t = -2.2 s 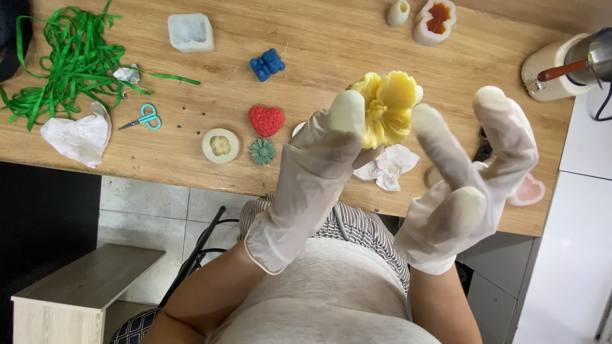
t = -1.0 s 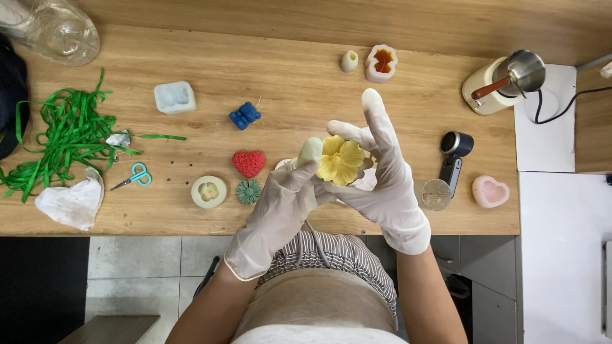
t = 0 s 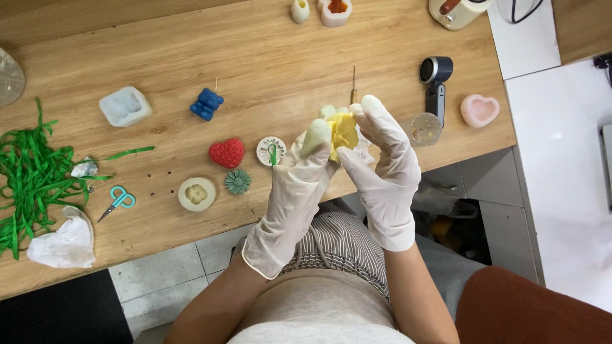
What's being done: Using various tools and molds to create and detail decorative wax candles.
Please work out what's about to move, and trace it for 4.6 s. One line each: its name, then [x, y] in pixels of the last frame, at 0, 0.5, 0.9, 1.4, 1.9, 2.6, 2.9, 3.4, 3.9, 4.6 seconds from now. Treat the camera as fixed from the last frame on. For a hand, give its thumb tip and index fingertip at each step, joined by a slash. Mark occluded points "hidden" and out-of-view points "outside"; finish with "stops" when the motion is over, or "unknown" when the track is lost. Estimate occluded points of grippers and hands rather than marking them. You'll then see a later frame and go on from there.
yellow flower candle: [341, 134] [365, 126] [373, 95] [387, 87] [397, 84] [346, 91] [342, 94] [334, 93] [332, 90] [333, 85]
dark blue handheld fan: [436, 73] [436, 73] [436, 73] [435, 81] [565, 12] [416, 67] [407, 71] [390, 78] [386, 77] [395, 76]
left hand: [332, 148]/[332, 124] [346, 132]/[352, 114] [349, 89]/[367, 85] [365, 88]/[377, 82] [370, 85]/[391, 71] [324, 99]/[338, 83] [322, 101]/[334, 86] [312, 96]/[325, 79] [311, 99]/[315, 76] [342, 104]/[317, 54]
right hand: [337, 155]/[370, 106] [364, 142]/[403, 103] [454, 84]/[478, 71] [427, 97]/[436, 97] [519, 57]/[519, 45] [406, 116]/[405, 97] [389, 120]/[405, 93] [378, 125]/[397, 91] [379, 124]/[400, 92] [385, 124]/[406, 96]

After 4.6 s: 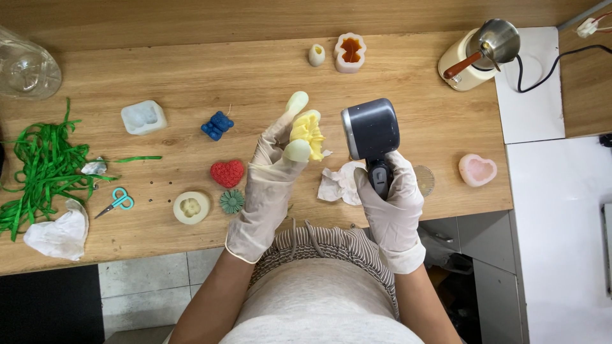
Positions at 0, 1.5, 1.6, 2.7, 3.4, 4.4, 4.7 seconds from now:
yellow flower candle: [307, 135] [282, 160] [282, 160] [298, 149] stops
dark blue handheld fan: [371, 132] [357, 154] [357, 155] [356, 145] stops
left hand: [311, 153]/[299, 106] [267, 146]/[295, 146] [268, 143]/[296, 146] [280, 147]/[282, 142] [293, 147]/[288, 139] [287, 141]/[288, 119] [288, 142]/[287, 118]
right hand: [359, 173]/[380, 150] [347, 193]/[370, 169] [347, 193]/[370, 168] [350, 182]/[371, 162] stops

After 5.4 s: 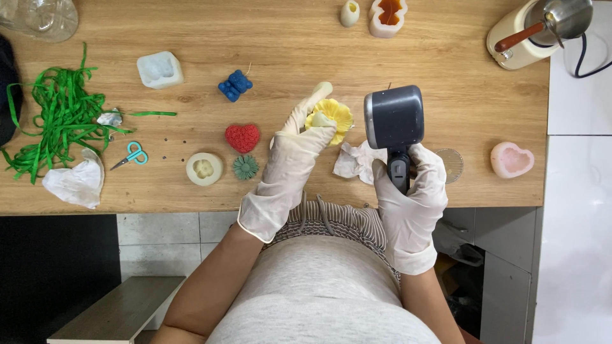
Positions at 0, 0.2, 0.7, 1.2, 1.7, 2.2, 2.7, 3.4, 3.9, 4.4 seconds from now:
yellow flower candle: [330, 120] [330, 123] [329, 125] [317, 130] [295, 133] [292, 129] [293, 126] [319, 108] [345, 51] [346, 30]
dark blue handheld fan: [394, 120] [393, 122] [391, 122] [370, 126] [340, 130] [332, 128] [346, 143] [388, 112] [474, 74] [456, 63]
left hand: [333, 126]/[327, 89] [335, 125]/[326, 90] [332, 129]/[322, 93] [262, 99]/[324, 100] [258, 110]/[299, 101] [265, 119]/[283, 112] [264, 113]/[283, 105] [295, 116]/[306, 73] [347, 93]/outside [346, 76]/outside
right hand: [376, 163]/[407, 144] [376, 164]/[406, 145] [377, 164]/[408, 143] [366, 165]/[393, 140] [341, 166]/[364, 140] [328, 168]/[354, 144] [334, 178]/[365, 161] [373, 152]/[412, 127] [448, 129]/[520, 93] [439, 121]/[504, 80]

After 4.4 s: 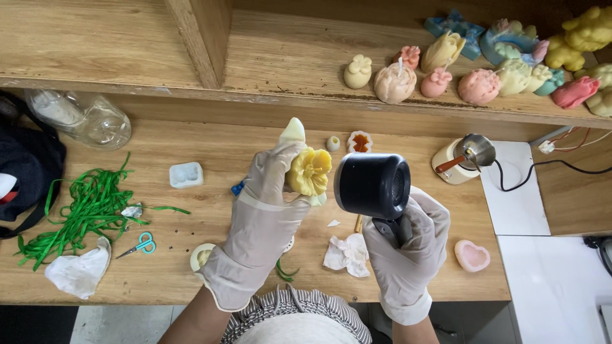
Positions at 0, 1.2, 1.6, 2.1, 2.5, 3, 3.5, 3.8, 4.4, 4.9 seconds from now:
yellow flower candle: [310, 172] [314, 186] [313, 186] [310, 187] [312, 186] [308, 185] [308, 184] [313, 185] [329, 166] [332, 164]
dark blue handheld fan: [373, 188] [379, 187] [364, 191] [354, 193] [358, 183] [351, 184] [351, 182] [359, 182] [396, 174] [397, 170]
left hand: [311, 193]/[299, 145] [339, 216]/[311, 151] [334, 211]/[308, 148] [330, 207]/[306, 153] [323, 202]/[310, 166] [328, 205]/[307, 159] [319, 200]/[308, 162] [314, 202]/[309, 167] [329, 198]/[310, 127] [331, 200]/[313, 128]
right hand: [372, 221]/[396, 198] [373, 218]/[397, 197] [371, 222]/[390, 197] [362, 223]/[378, 197] [366, 217]/[380, 192] [363, 214]/[376, 190] [361, 216]/[375, 189] [368, 216]/[383, 190] [394, 204]/[428, 182] [397, 199]/[432, 179]

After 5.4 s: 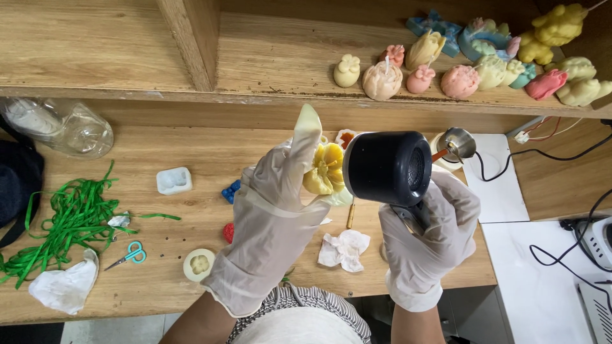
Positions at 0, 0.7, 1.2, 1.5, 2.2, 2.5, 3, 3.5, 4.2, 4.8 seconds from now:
yellow flower candle: [325, 169] [315, 177] [307, 179] [305, 179] [308, 184] [307, 184] [310, 184] [313, 182] [313, 179] [312, 174]
dark blue handheld fan: [387, 171] [361, 175] [350, 177] [347, 176] [356, 174] stops
left hand: [324, 201]/[308, 133] [319, 197]/[304, 157] [317, 196]/[296, 158] [314, 194]/[295, 156] [320, 193]/[314, 172] [320, 194]/[313, 172] [316, 193]/[309, 166] [295, 172]/[307, 163] stops
right hand: [391, 198]/[417, 181] [364, 209]/[383, 187] [357, 205]/[372, 189] [355, 205]/[368, 189] [361, 203]/[376, 186] stops

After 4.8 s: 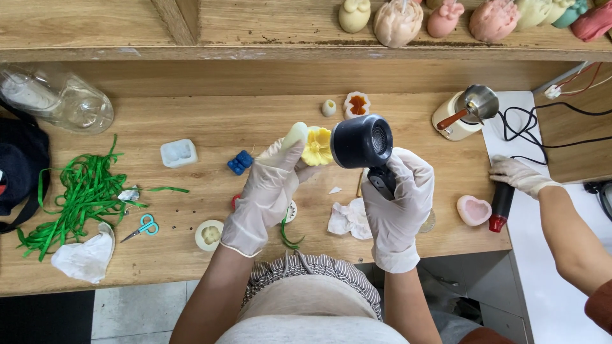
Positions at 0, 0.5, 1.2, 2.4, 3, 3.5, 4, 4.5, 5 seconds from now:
yellow flower candle: [318, 146] [310, 147] [301, 159] [325, 151] [325, 165] [365, 162] outside outside hidden
dark blue handheld fan: [361, 144] [384, 142] [369, 145] [372, 161] [370, 166] [430, 152] [452, 155] [462, 182] [411, 206]
left hand: [298, 141]/[309, 133] [293, 150]/[317, 141] [295, 157]/[319, 146] [311, 152]/[312, 140] [321, 161]/[319, 150] [364, 145]/[351, 128] outside outside [241, 186]/[209, 176]
right hand: [369, 176]/[385, 155] [365, 177]/[392, 161] [354, 181]/[380, 164] [363, 184]/[387, 167] [370, 185]/[392, 162] [415, 168]/[451, 146] [438, 181]/[464, 162] [437, 197]/[462, 186] [386, 223]/[406, 209]

